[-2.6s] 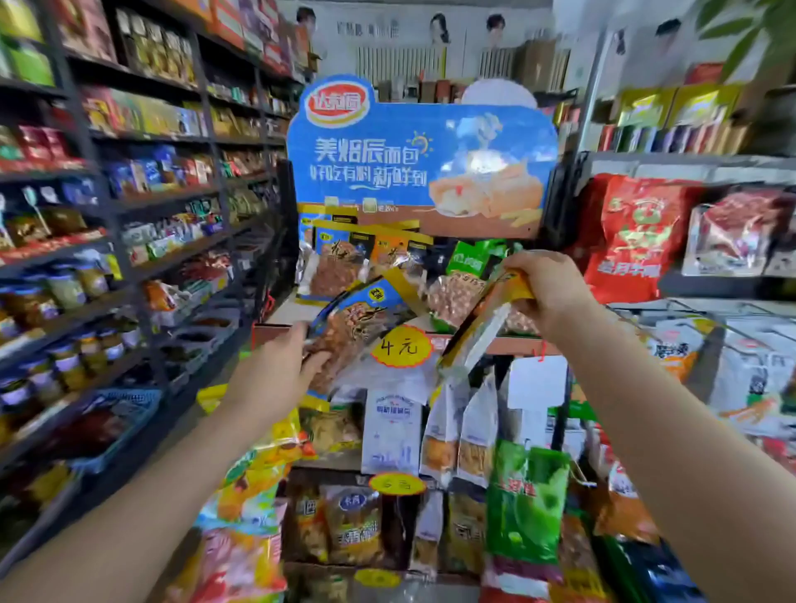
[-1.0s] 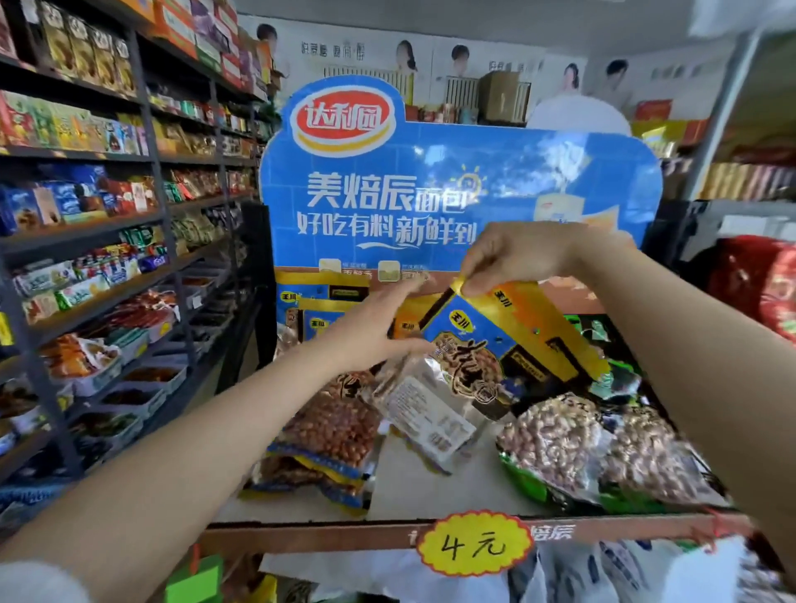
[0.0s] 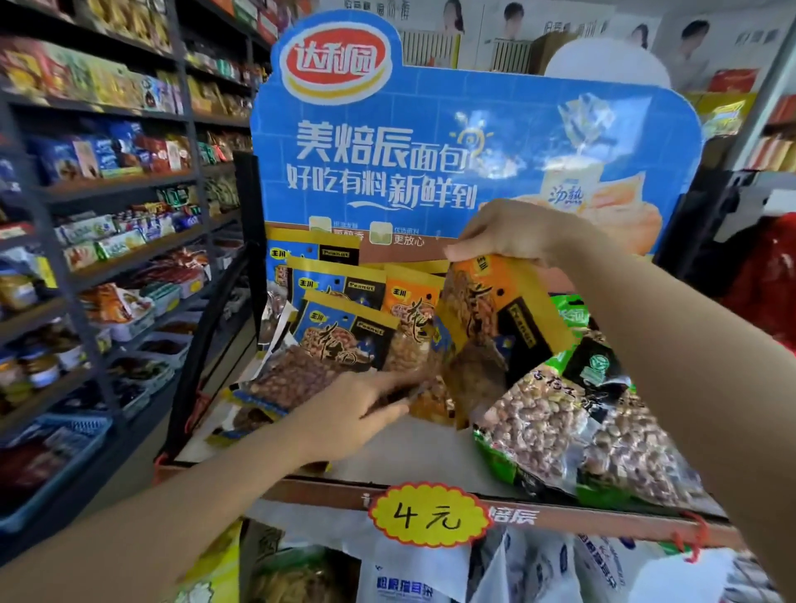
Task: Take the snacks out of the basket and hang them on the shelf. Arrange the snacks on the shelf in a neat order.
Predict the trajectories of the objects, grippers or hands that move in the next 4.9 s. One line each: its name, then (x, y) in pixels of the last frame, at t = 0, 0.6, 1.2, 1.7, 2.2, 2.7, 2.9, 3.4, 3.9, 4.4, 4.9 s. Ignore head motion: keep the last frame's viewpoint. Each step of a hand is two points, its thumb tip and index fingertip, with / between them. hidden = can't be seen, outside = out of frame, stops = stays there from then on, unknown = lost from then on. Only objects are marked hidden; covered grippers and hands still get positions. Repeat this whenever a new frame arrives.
blue peanut packet: (311, 361) (299, 379) (303, 379) (314, 390) (316, 388) (297, 360) (302, 366) stops
blue peanut packet: (429, 361) (314, 294) stops
orange peanut packet: (491, 336) (399, 314) (408, 378) (426, 368) (424, 350) (402, 356) (412, 367) stops
left hand: (415, 403)/(434, 375) (278, 339)/(268, 316) (296, 382)/(301, 366) (282, 438)/(302, 388) (284, 469)/(304, 383) (326, 412)/(347, 385) (464, 503)/(483, 483) outside outside outside outside
right hand: (438, 255)/(460, 266) (435, 239)/(424, 252) (378, 299)/(376, 269) (384, 306)/(392, 272) (371, 400)/(401, 352) (418, 359)/(428, 333) (551, 463)/(553, 459) unknown

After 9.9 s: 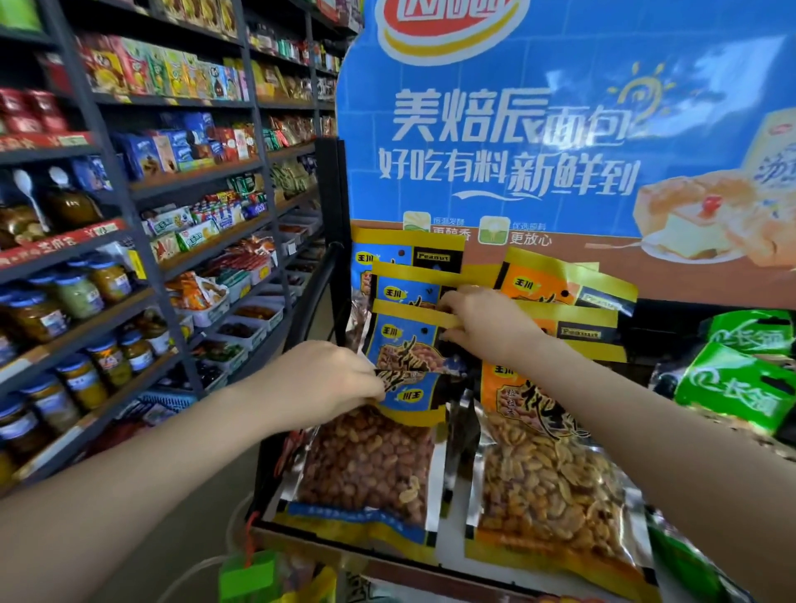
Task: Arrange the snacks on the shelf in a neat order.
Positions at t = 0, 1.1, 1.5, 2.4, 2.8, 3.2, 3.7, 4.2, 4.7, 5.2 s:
blue peanut packet: (369, 458) (378, 413) (382, 375) (399, 384) (397, 364) (397, 367) stops
blue peanut packet: (408, 348) (405, 289) (399, 265) (405, 270) stops
orange peanut packet: (553, 472) (553, 472) (553, 472) (553, 472) (553, 472) (553, 472) (559, 461) (565, 436) (554, 399) (564, 417)
orange peanut packet: (568, 286) (568, 286) (568, 286) (568, 286) (568, 286) (568, 286) (586, 296) (577, 292) (546, 281) (554, 273)
left hand: (371, 394)/(376, 399) (375, 337)/(369, 316) (377, 302)/(370, 285) (386, 444)/(409, 347) (408, 422)/(413, 333) (433, 423)/(430, 339) (533, 516)/(498, 369) (539, 481)/(476, 362) (531, 452)/(463, 346) (561, 464)/(534, 354)
right hand: (440, 329)/(441, 308) (415, 280)/(410, 266) (412, 253)/(416, 251) (481, 245)/(485, 279) (462, 253)/(464, 267) (518, 309)/(523, 309) (539, 354)/(538, 332) (551, 337)/(555, 323) (518, 296)/(505, 260) (601, 260)/(596, 250)

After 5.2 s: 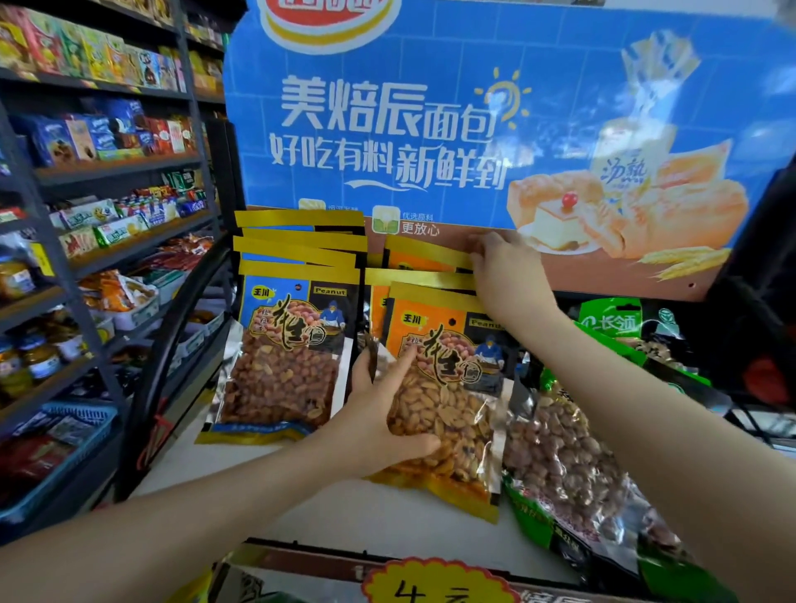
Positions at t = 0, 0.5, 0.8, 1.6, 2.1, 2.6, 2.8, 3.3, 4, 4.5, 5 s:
orange peanut packet: (442, 395) (439, 397) (445, 399) (439, 380) (441, 373) (426, 371) (425, 373) (423, 392) (431, 381) stops
orange peanut packet: (433, 259) (433, 272) (444, 258) (436, 253) (423, 244) (415, 241) (425, 246) (419, 245) (432, 249) stops
green and black peanut packet: (575, 448) (575, 448) (575, 448) (575, 448) (575, 448) (575, 448) (575, 448) (581, 446) (589, 444) (601, 424) (641, 435)
green and black peanut packet: hidden hidden (687, 525) (687, 525) (687, 525) (687, 525) (687, 525) (695, 510) (706, 493) (699, 433) (725, 478)
left hand: (436, 440)/(418, 337) (428, 442)/(380, 331) (432, 442)/(393, 327) (423, 421)/(376, 316) (420, 409)/(402, 306) (398, 444)/(381, 343) (405, 422)/(398, 330) (416, 446)/(405, 350) (583, 452)/(543, 344) (610, 419)/(539, 369) (638, 407)/(559, 367)
right hand: (482, 250)/(483, 242) (452, 273)/(460, 264) (475, 238)/(482, 250) (428, 248)/(434, 256) (458, 224)/(443, 222) (426, 211)/(421, 210) (464, 239)/(459, 234) (446, 256)/(441, 258) (659, 354)/(626, 347) (639, 323)/(653, 329) (640, 357)/(636, 354)

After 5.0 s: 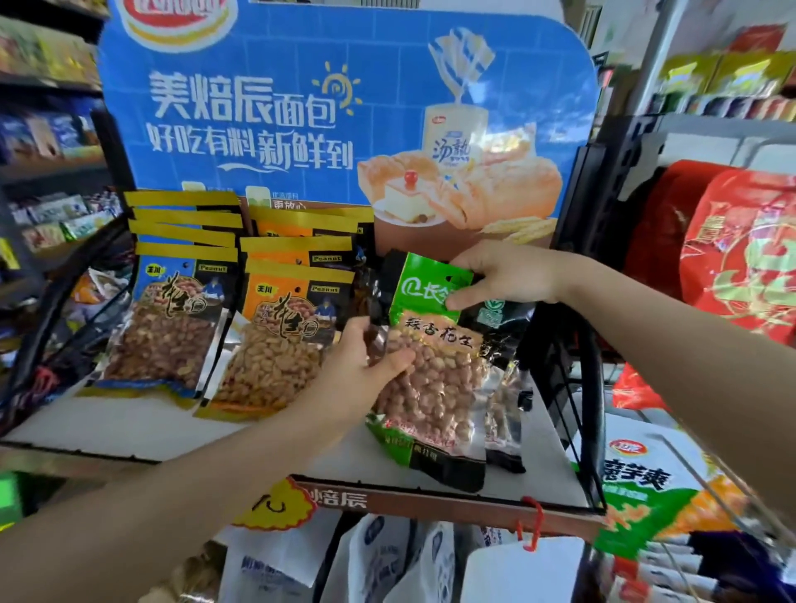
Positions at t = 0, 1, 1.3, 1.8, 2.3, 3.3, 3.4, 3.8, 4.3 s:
green and black peanut packet: (435, 370) (336, 396) (348, 397) (350, 397) (358, 396) (469, 404) (471, 404) (470, 407) (482, 406)
green and black peanut packet: (504, 404) (459, 387) (482, 336) (483, 352) (488, 362) (474, 267) (476, 266) (500, 276) (482, 265)
left hand: (421, 344)/(386, 319) (329, 309)/(306, 272) (343, 299)/(341, 281) (349, 301)/(345, 269) (357, 302)/(361, 282) (471, 421)/(408, 312) (468, 419)/(407, 309) (466, 425)/(422, 336) (472, 430)/(434, 327)
right hand: (442, 307)/(451, 307) (444, 323)/(452, 327) (470, 285)/(474, 277) (448, 300)/(430, 263) (451, 299)/(461, 301) (476, 262)/(478, 252) (479, 261)/(484, 259) (532, 275)/(489, 269) (466, 219)/(468, 241)

